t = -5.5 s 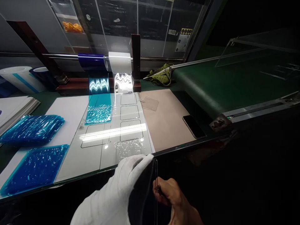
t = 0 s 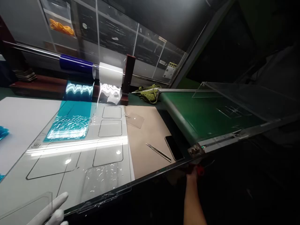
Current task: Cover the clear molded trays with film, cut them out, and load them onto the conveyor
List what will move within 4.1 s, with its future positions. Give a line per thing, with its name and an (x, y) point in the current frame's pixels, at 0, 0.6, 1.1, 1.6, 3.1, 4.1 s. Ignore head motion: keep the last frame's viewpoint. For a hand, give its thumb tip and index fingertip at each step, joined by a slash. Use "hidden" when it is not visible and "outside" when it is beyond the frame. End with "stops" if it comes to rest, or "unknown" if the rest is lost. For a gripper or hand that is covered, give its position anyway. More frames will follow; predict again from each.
clear molded tray: hidden (97, 198) (83, 184) (101, 152) (106, 152) (106, 152)
clear molded tray: (135, 120) (135, 120) (135, 120) (135, 120) (130, 118) (103, 181)

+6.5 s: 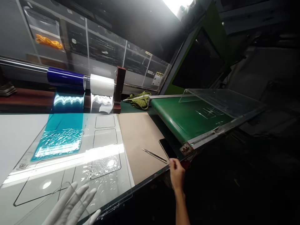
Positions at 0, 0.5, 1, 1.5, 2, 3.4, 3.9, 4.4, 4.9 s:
slim metal craft knife: (155, 156) (148, 148) (114, 206) (112, 214) (115, 213) (162, 164) (184, 168) (153, 154) (154, 156)
clear molded tray: hidden (61, 206) outside outside outside (107, 223) (116, 208) (123, 197) (107, 184)
right hand: (172, 159)/(171, 160) (146, 149)/(145, 148) outside/(103, 223) outside outside (154, 168)/(153, 162) (183, 172)/(179, 161) (154, 153)/(150, 149) (118, 198)/(133, 161)

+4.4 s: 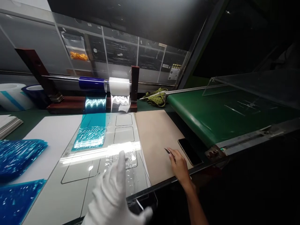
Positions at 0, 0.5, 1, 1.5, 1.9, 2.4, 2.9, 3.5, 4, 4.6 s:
clear molded tray: (136, 197) (124, 180) (119, 173) (119, 143) (121, 135) stops
blue protective film strip: (91, 131) (91, 131) (91, 131) (91, 131) (91, 131) (91, 131) (91, 131) (90, 129) (74, 137) (65, 174)
left hand: (141, 191)/(122, 153) (127, 171)/(99, 147) (117, 164)/(97, 145) (97, 175)/(49, 163) (90, 166)/(52, 157) (93, 156)/(62, 147) (76, 133)/(66, 129) (81, 130)/(81, 130) (60, 148)/(64, 149) outside
right hand: (171, 154)/(167, 148) (133, 195)/(147, 161) (122, 186)/(127, 158) (130, 150)/(128, 123) (129, 141)/(123, 117) (130, 139)/(122, 118) (132, 139)/(127, 120) (134, 146)/(130, 126) (89, 145)/(88, 156) outside

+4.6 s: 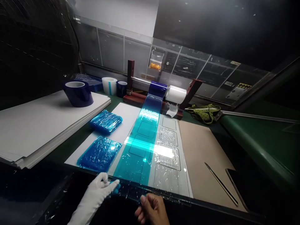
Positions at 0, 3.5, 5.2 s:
slim metal craft knife: (221, 184) (196, 146) (199, 184)
blue protective film strip: (140, 147) (145, 135) (145, 135)
left hand: (120, 178)/(105, 184) (159, 147)/(157, 143) unknown
right hand: (141, 194)/(141, 209) (190, 145)/(188, 148) (197, 184)/(194, 186)

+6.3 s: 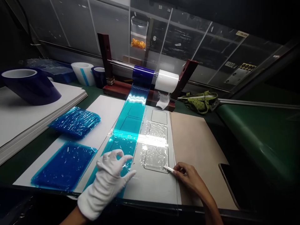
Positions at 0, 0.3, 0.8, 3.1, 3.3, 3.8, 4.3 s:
slim metal craft knife: (176, 172) (176, 171) (181, 174) hidden (136, 163) (123, 161) (156, 171)
clear molded tray: (156, 154) (156, 157) (152, 154) (121, 148) stops
left hand: (130, 166)/(129, 156) (141, 160)/(146, 152) (122, 152)/(145, 151) (100, 140)/(95, 138) (94, 172)/(89, 168) (92, 177)/(88, 172) (93, 169)/(81, 165)
right hand: (174, 170)/(175, 174) (173, 169)/(174, 173) (180, 171)/(180, 175) unknown

